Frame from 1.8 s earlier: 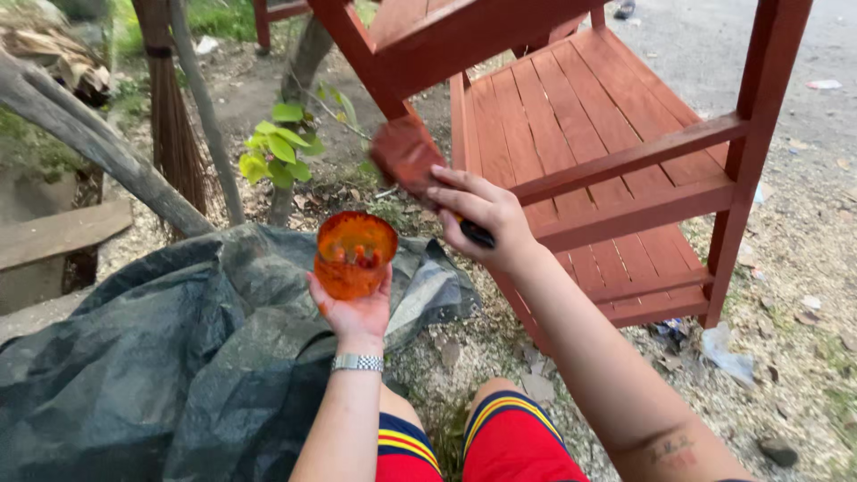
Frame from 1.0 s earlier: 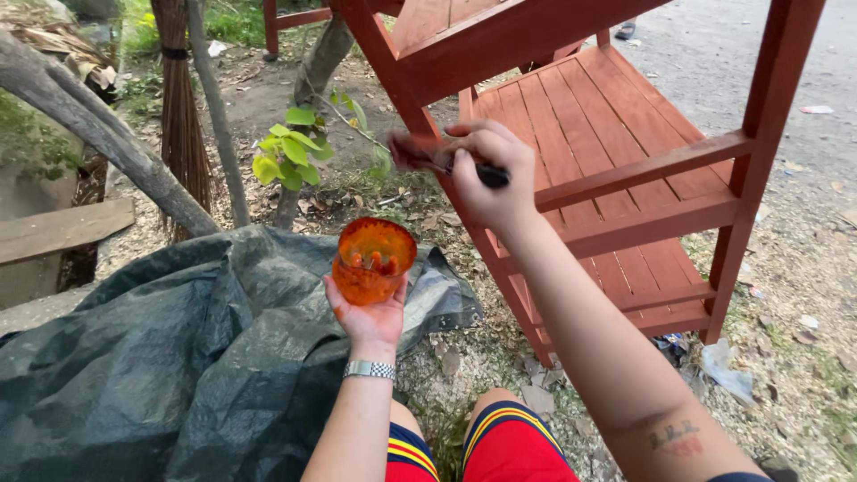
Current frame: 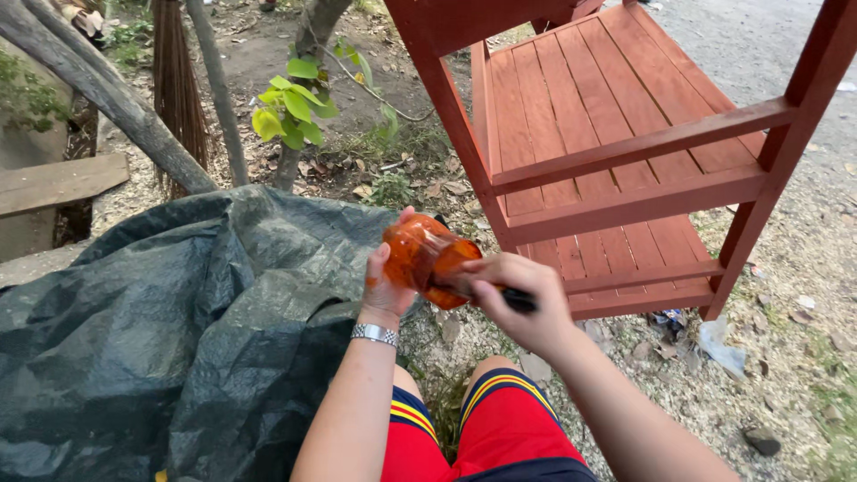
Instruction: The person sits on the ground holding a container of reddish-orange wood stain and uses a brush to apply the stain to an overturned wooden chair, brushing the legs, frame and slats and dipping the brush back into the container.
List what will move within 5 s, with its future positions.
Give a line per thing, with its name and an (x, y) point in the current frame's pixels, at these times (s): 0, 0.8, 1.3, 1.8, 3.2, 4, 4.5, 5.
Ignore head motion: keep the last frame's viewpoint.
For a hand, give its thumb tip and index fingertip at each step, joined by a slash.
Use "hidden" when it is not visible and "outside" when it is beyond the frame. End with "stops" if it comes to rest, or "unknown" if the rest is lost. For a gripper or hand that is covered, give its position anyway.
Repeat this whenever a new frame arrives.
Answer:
orange plastic stain container: (428, 258) (432, 215) (423, 184) (403, 206) (389, 219) (401, 196) (420, 164) (365, 186)
paintbrush with black and yellow handle: (475, 285) (502, 214) (512, 163) (507, 173) (520, 96) (520, 106) outside (482, 48)
left hand: (384, 247)/(411, 210) (388, 211)/(418, 192) (377, 187)/(406, 169) (357, 213)/(382, 195) (343, 230)/(367, 211) (350, 207)/(373, 185) (362, 171)/(394, 145) (313, 209)/(333, 177)
right hand: (480, 287)/(480, 285) (523, 229)/(501, 198) (527, 183)/(523, 169) (520, 183)/(509, 177) (558, 88)/(545, 88) (534, 121)/(529, 111) outside (453, 115)/(445, 87)

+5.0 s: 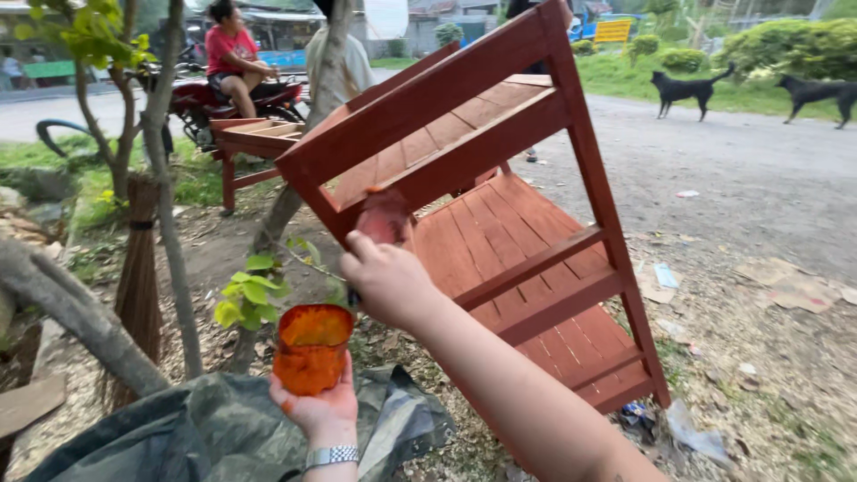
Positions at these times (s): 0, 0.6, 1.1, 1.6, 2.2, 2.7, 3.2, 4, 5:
orange plastic stain container: (312, 348) (410, 311) (401, 312) (404, 317) (400, 306) (403, 307) (393, 308) (369, 333) (349, 380)
paintbrush with black and yellow handle: (375, 241) (625, 141) (465, 202) (643, 133) (582, 160) (522, 207) (538, 160) (539, 181) (448, 303)
left hand: (267, 377)/(285, 346) (366, 324)/(387, 301) (360, 326)/(377, 303) (361, 330)/(379, 310) (360, 320)/(379, 304) (362, 319)/(380, 300) (354, 321)/(373, 303) (326, 352)/(347, 324) (304, 404)/(325, 375)
right hand: (365, 284)/(356, 268) (632, 136)/(626, 136) (464, 219)/(460, 212) (657, 133)/(650, 131) (607, 160)/(593, 163) (545, 213)/(537, 218) (544, 161)/(538, 173) (551, 190)/(550, 195) (454, 293)/(452, 295)

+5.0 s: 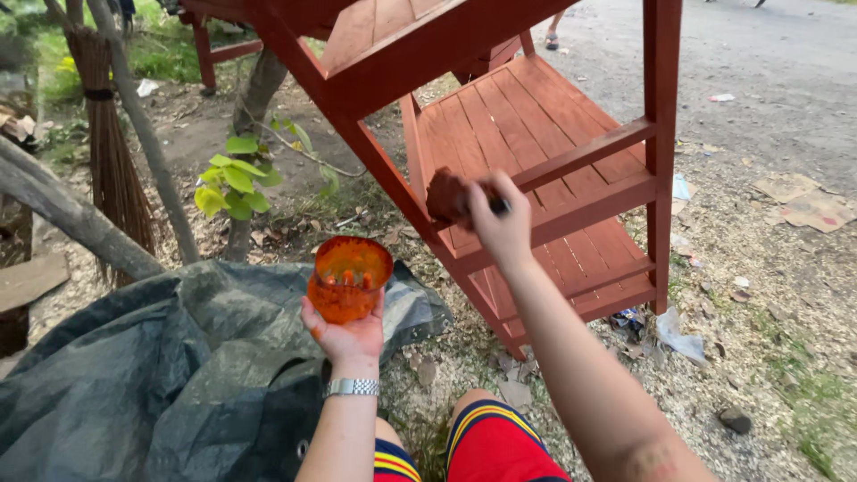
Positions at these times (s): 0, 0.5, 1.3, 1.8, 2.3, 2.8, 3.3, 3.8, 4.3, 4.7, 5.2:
orange plastic stain container: (348, 278) (354, 278) (378, 263) (360, 272) (356, 272) (405, 262) (364, 272) (396, 275) (398, 278) (400, 279) (381, 286)
paintbrush with black and yellow handle: (465, 201) (452, 180) (537, 131) (481, 187) (459, 228) (623, 187) (476, 245) (493, 262) (488, 275) (464, 266) (449, 268)
left hand: (300, 301)/(322, 272) (307, 296)/(330, 271) (333, 277)/(355, 253) (316, 289)/(337, 263) (312, 288)/(332, 264) (364, 273)/(384, 252) (326, 290)/(342, 265) (353, 287)/(374, 265) (356, 289)/(378, 268) (358, 290)/(380, 268) (339, 300)/(362, 276)
right hand: (473, 190)/(470, 192) (454, 155)/(448, 155) (535, 127)/(546, 123) (485, 157)/(484, 167) (460, 236)/(454, 232) (629, 195)/(625, 201) (463, 265)/(465, 263) (511, 298)/(499, 260) (485, 309)/(484, 288) (468, 287)/(480, 251) (458, 292)/(445, 267)

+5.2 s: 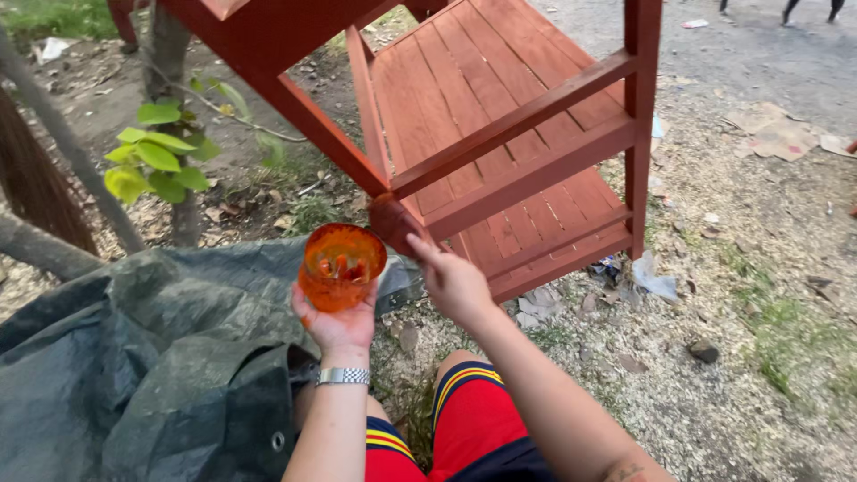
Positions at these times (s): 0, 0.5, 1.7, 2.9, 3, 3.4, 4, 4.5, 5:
orange plastic stain container: (340, 266) (325, 270) (315, 301) (380, 293) (380, 295) (380, 301) (389, 302) stops
paintbrush with black and yellow handle: (412, 241) (425, 227) (433, 271) (413, 223) (421, 229) (433, 247) (445, 256) (491, 241) (469, 229)
left hand: (293, 288)/(319, 257) (275, 293)/(302, 262) (258, 326)/(290, 288) (338, 313)/(356, 285) (336, 315)/(356, 286) (337, 319)/(356, 291) (347, 321)/(362, 291) (351, 316)/(369, 287) (345, 324)/(365, 293)
right hand: (425, 266)/(409, 240) (433, 249)/(435, 209) (436, 295)/(429, 260) (442, 280)/(410, 236) (450, 282)/(417, 240) (457, 287)/(423, 248) (465, 292)/(435, 260) (499, 272)/(486, 240) (487, 228)/(467, 217)

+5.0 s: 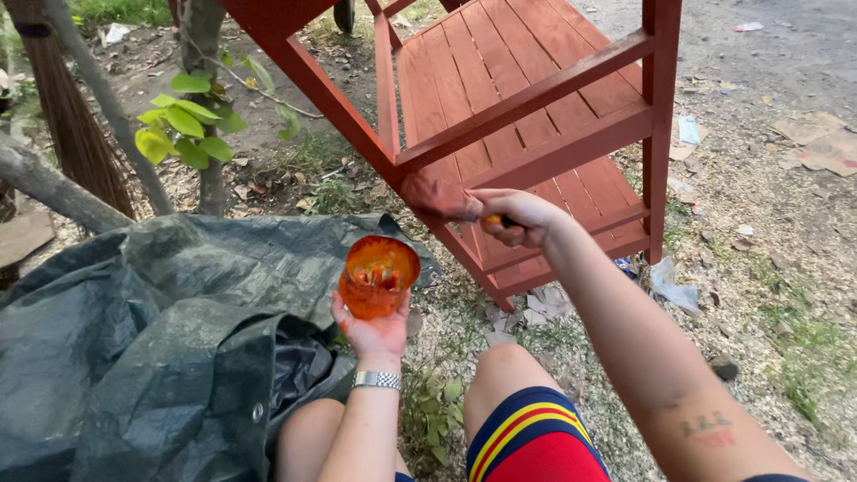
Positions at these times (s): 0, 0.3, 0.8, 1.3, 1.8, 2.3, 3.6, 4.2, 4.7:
orange plastic stain container: (378, 276) (386, 272) (377, 264) (402, 254) (397, 229) (395, 239) (437, 240) (437, 236) (431, 235)
paintbrush with black and yellow handle: (463, 208) (457, 199) (465, 195) (479, 199) (469, 202) (458, 205) (462, 235) (486, 240) (494, 237)
left hand: (332, 292)/(357, 266) (339, 288)/(364, 261) (333, 283)/(353, 256) (350, 264)/(371, 236) (342, 238)/(366, 210) (343, 238)/(369, 214) (396, 229)/(413, 207) (392, 230)/(414, 211) (386, 233)/(409, 212)
right hand: (481, 207)/(462, 195) (465, 202)/(449, 194) (486, 219)/(451, 201) (507, 233)/(469, 215) (495, 221)/(463, 189) (488, 220)/(460, 193) (495, 269)/(457, 252) (508, 251)/(487, 223) (518, 250)/(498, 223)

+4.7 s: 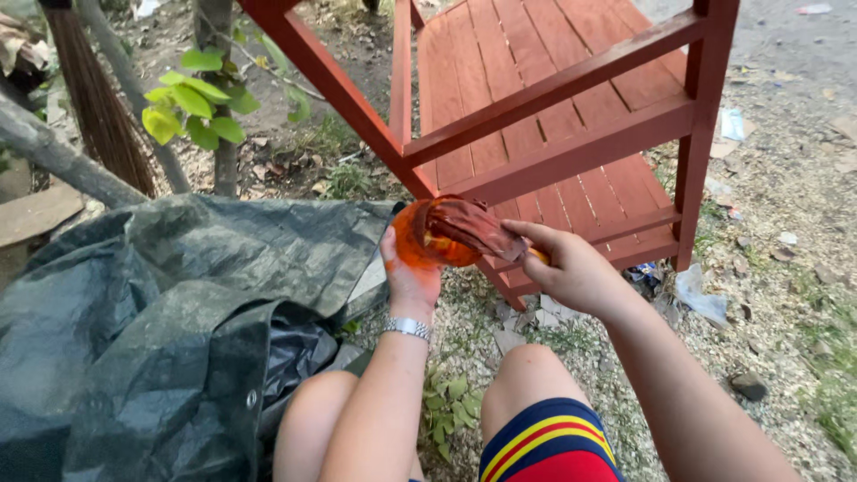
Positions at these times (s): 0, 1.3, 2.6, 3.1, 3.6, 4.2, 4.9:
orange plastic stain container: (435, 233) (393, 230) (397, 230) (393, 230) (392, 228) (415, 230) (399, 223)
paintbrush with black and yellow handle: (501, 241) (460, 189) (465, 190) (458, 191) (459, 194) (526, 210) (480, 246)
left hand: (387, 229)/(413, 207) (344, 236)/(368, 216) (346, 237)/(367, 216) (342, 237)/(364, 213) (340, 237)/(360, 216) (366, 233)/(388, 211) (354, 231)/(372, 206)
right hand: (526, 257)/(507, 225) (482, 204)/(479, 174) (479, 199)/(465, 186) (479, 199)/(470, 194) (471, 202)/(472, 198) (544, 231)/(528, 191) (488, 277)/(483, 241)

